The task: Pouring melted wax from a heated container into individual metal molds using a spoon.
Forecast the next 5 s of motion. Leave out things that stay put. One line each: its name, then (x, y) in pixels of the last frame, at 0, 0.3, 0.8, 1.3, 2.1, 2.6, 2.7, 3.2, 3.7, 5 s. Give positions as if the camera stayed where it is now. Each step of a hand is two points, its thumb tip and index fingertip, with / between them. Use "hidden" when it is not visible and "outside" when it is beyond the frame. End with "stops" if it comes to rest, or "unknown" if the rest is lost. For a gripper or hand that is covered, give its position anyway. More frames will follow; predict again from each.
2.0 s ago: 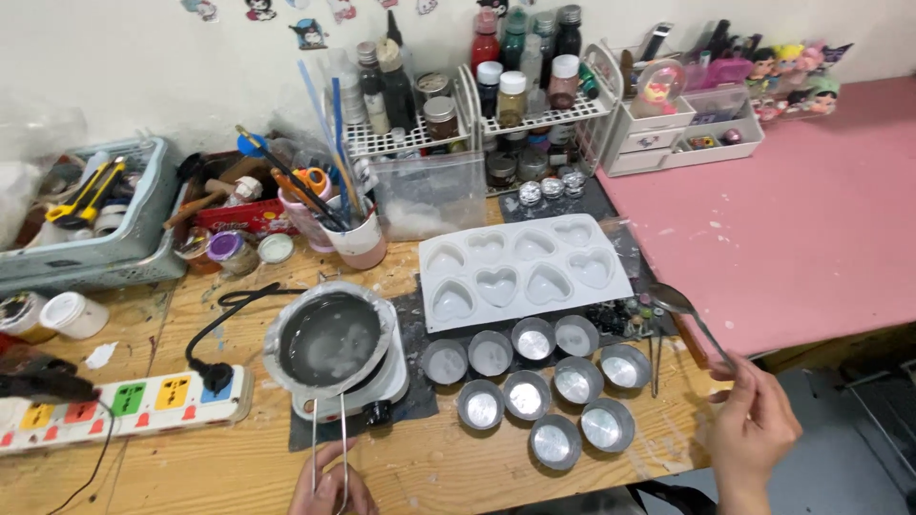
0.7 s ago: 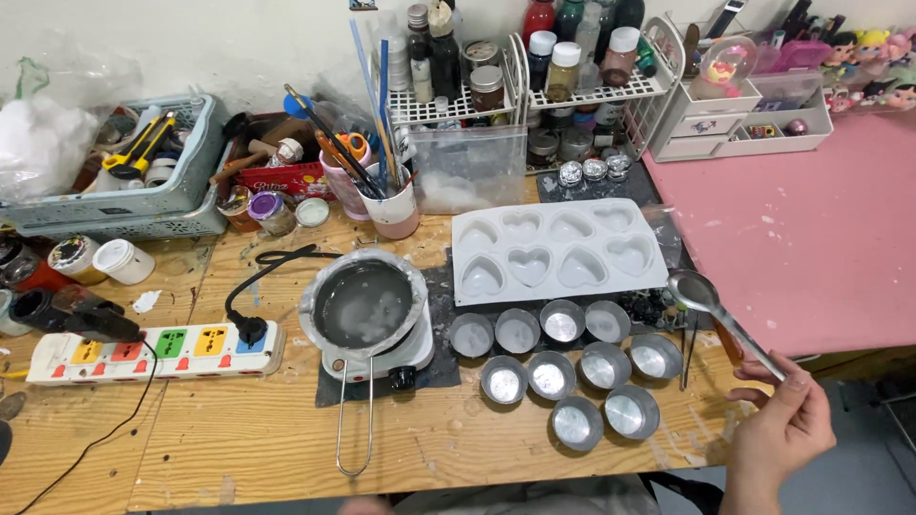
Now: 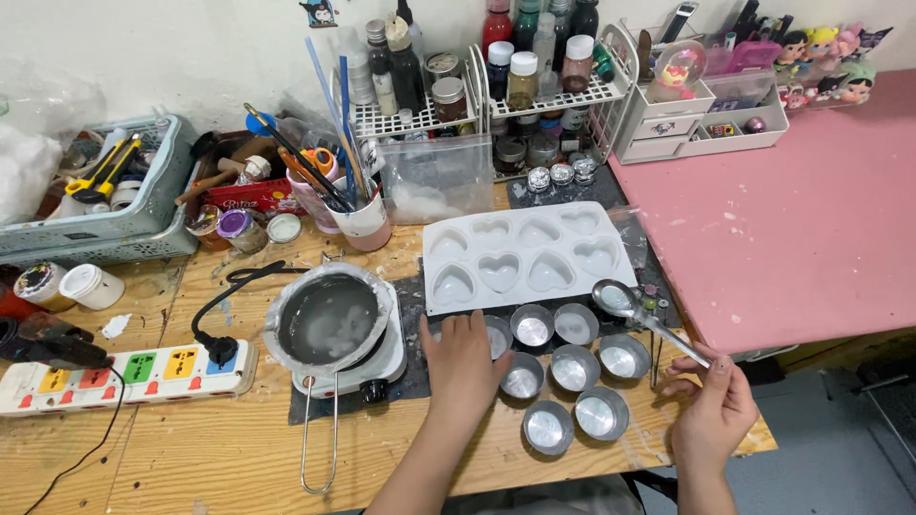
metal spoon: (651, 323) (655, 323) (557, 316) (551, 301) (525, 302) (519, 295) (518, 294) (504, 298) (501, 302) (516, 299)
small round metal mold cup: (492, 338) (507, 323) (518, 311) (519, 303) (504, 305) (505, 304) (502, 304) (491, 313) stops
left hand: (509, 361)/(476, 317) (526, 342)/(498, 292) (544, 327)/(513, 278) (534, 320)/(502, 260) (461, 295)/(484, 277) (463, 298)/(484, 277) (460, 299)/(482, 276) (441, 299)/(476, 286) stops
right hand: (723, 361)/(700, 350) (732, 361)/(707, 349) (616, 343)/(607, 327) (592, 328)/(587, 309) (575, 333)/(550, 290) (561, 320)/(541, 289) (560, 323)/(535, 280) (549, 334)/(526, 288) (542, 344)/(515, 289) (569, 331)/(539, 286)

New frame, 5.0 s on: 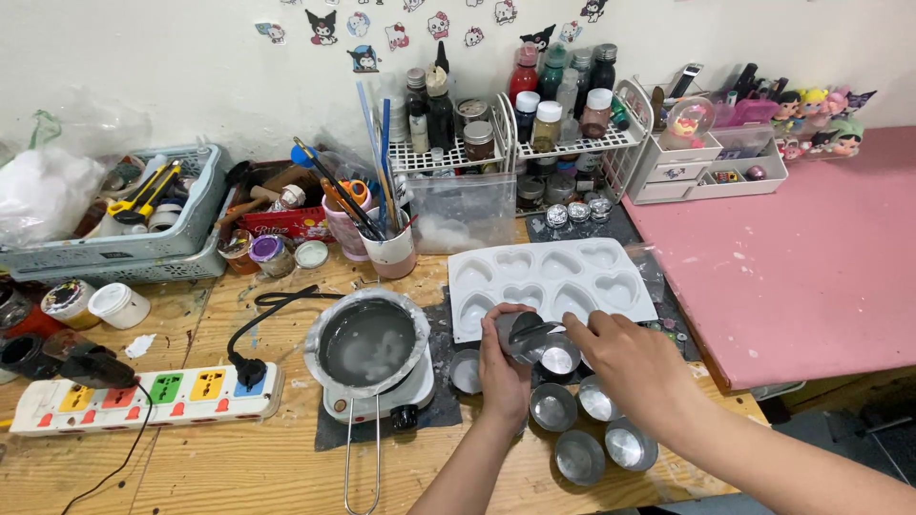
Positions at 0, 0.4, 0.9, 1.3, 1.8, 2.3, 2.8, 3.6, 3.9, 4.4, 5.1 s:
metal spoon: (552, 326) (546, 327) (544, 340) (546, 345) (558, 347) (523, 303) (437, 310) (549, 320) (548, 327) (553, 337) (554, 340)
left hand: (480, 321)/(513, 310) (471, 322)/(505, 308) (473, 322)/(509, 318) (482, 320)/(517, 320) (476, 326)/(513, 318) (480, 322)/(510, 307) (515, 322)/(520, 306) (481, 322)/(511, 307) (479, 323)/(506, 311) (495, 312)/(526, 317) (490, 316)/(523, 321)
right hand: (604, 357)/(575, 314) (607, 362)/(581, 309) (595, 381)/(591, 365) (599, 384)/(587, 356) (572, 363)/(579, 373) (530, 318)/(540, 342) (469, 323)/(479, 312) (606, 350)/(600, 339) (599, 362)/(597, 353) (600, 368)/(601, 358) (585, 372)/(586, 360)

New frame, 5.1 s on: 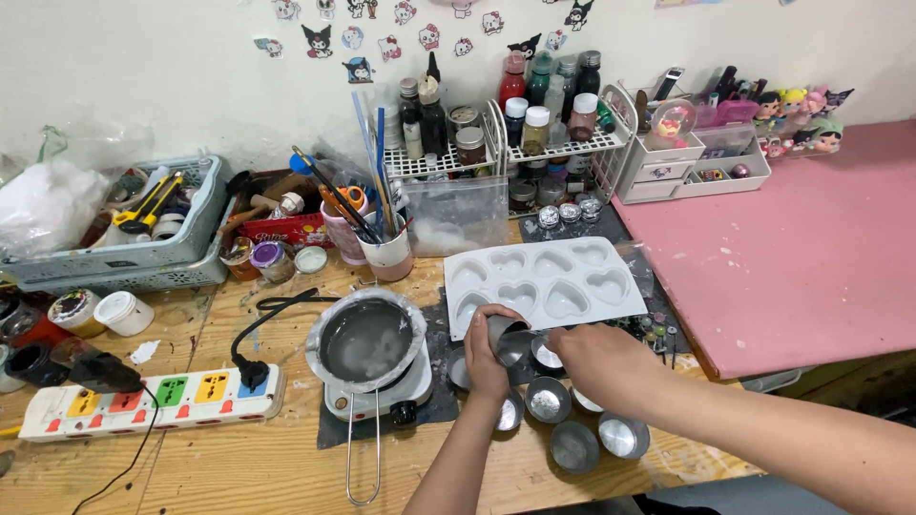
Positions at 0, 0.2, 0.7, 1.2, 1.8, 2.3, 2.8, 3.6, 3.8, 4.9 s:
metal spoon: (538, 335) (539, 342) (528, 331) (438, 310) (550, 300) (526, 325) (524, 331) (541, 326) (543, 326) (538, 312)
small round metal mold cup: (510, 340) (509, 339) (500, 329) (496, 326) (493, 321) (507, 331) stops
left hand: (477, 313)/(509, 318) (477, 318)/(508, 318) (465, 318)/(492, 305) (469, 314)/(498, 297) (459, 314)/(483, 300) (473, 320)/(500, 307) stops
right hand: (569, 365)/(569, 354) (548, 352)/(573, 369) (531, 333)/(555, 359) (477, 330)/(475, 315) (565, 313)/(570, 302) (535, 340)/(545, 325) (538, 343)/(543, 327) (595, 349)/(570, 322) (589, 342)/(571, 321) (579, 336)/(574, 324)

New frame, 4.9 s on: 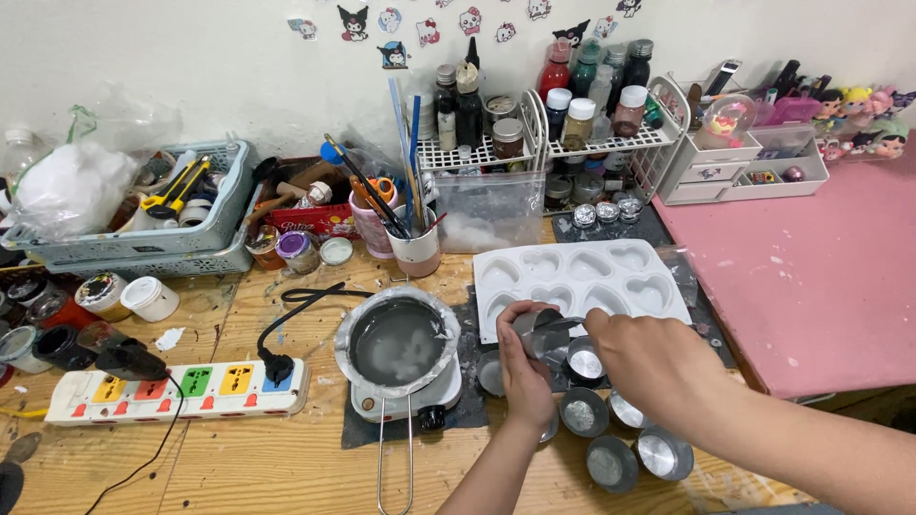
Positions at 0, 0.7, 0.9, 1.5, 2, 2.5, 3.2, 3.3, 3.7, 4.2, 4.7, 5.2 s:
metal spoon: (575, 320) (574, 346) (576, 347) (581, 354) (460, 307) (538, 303) (556, 326) (555, 326) (580, 342) (575, 340) (589, 344) (598, 348)
small round metal mold cup: (541, 333) (544, 349) (550, 351) (552, 345) (547, 339) (542, 334) (542, 337) (541, 336) (540, 334) (536, 333) (549, 342) (556, 348)
left hand: (499, 327)/(530, 307) (513, 329)/(544, 328) (513, 319)/(546, 325) (514, 323)/(547, 318) (546, 330)/(544, 316) (505, 324)/(537, 306) (501, 327)/(538, 311) (502, 325)/(537, 311) (499, 325)/(533, 309) (493, 323)/(529, 306) (510, 316)/(548, 312) (520, 313)/(559, 323)
right hand: (620, 349)/(615, 335) (618, 384)/(607, 365) (613, 378)/(603, 364) (577, 363)/(608, 398) (485, 316)/(497, 306) (546, 315)/(539, 302) (599, 353)/(589, 340) (595, 353)/(588, 340) (593, 358)/(609, 343) (640, 371)/(608, 329) (612, 372)/(600, 351) (623, 396)/(612, 369)

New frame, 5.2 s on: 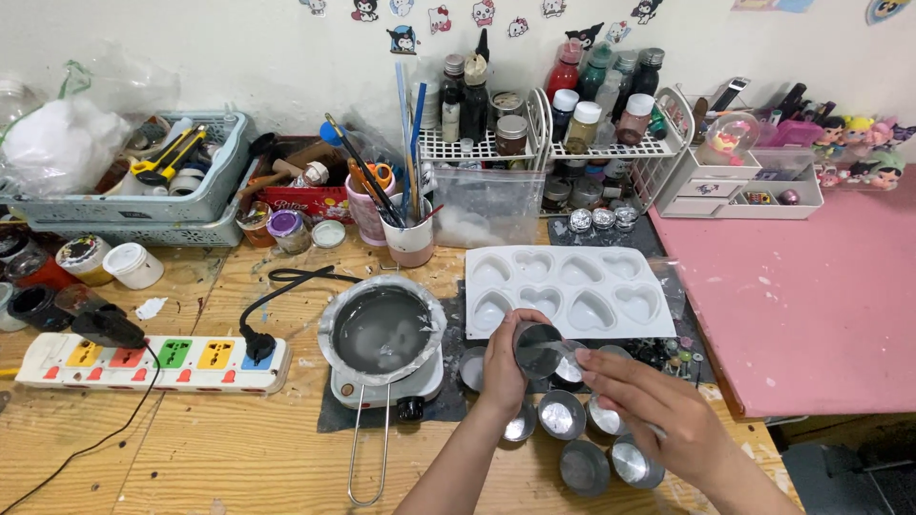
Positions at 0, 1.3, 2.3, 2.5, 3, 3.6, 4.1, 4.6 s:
metal spoon: (578, 352) (587, 333) (477, 324) (518, 315) (479, 332) (478, 326) (590, 307) (661, 322)
small round metal mold cup: (538, 349) (520, 338) (528, 337) (529, 337) hidden hidden (568, 369) (575, 368)
left hand: (504, 312)/(543, 324) (480, 320)/(512, 311) (497, 323)/(524, 310) (488, 320)/(523, 310) (512, 329)/(545, 316) (510, 328)/(540, 322) (542, 326)/(566, 325) (559, 326)/(570, 336)
right hand: (599, 402)/(590, 374) (622, 319)/(598, 326) (518, 370)/(504, 342) (555, 351)/(544, 330) (514, 367)/(501, 346) (517, 361)/(502, 343) (618, 311)/(599, 301) (697, 316)/(676, 312)

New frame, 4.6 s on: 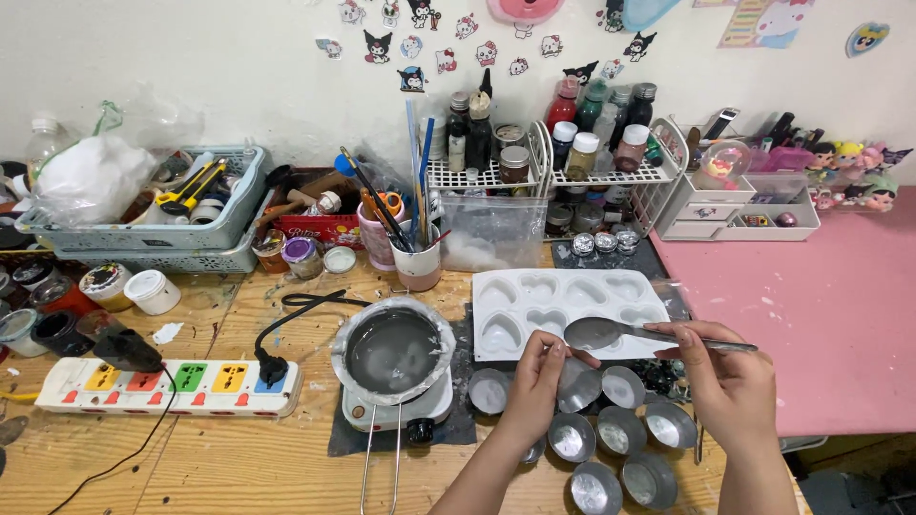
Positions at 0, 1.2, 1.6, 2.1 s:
left hand: (559, 342)/(570, 352) (532, 342)/(570, 352) stops
right hand: (689, 330)/(670, 326) (564, 345)/(555, 337) (426, 351)/(418, 342) (410, 344)/(418, 334)

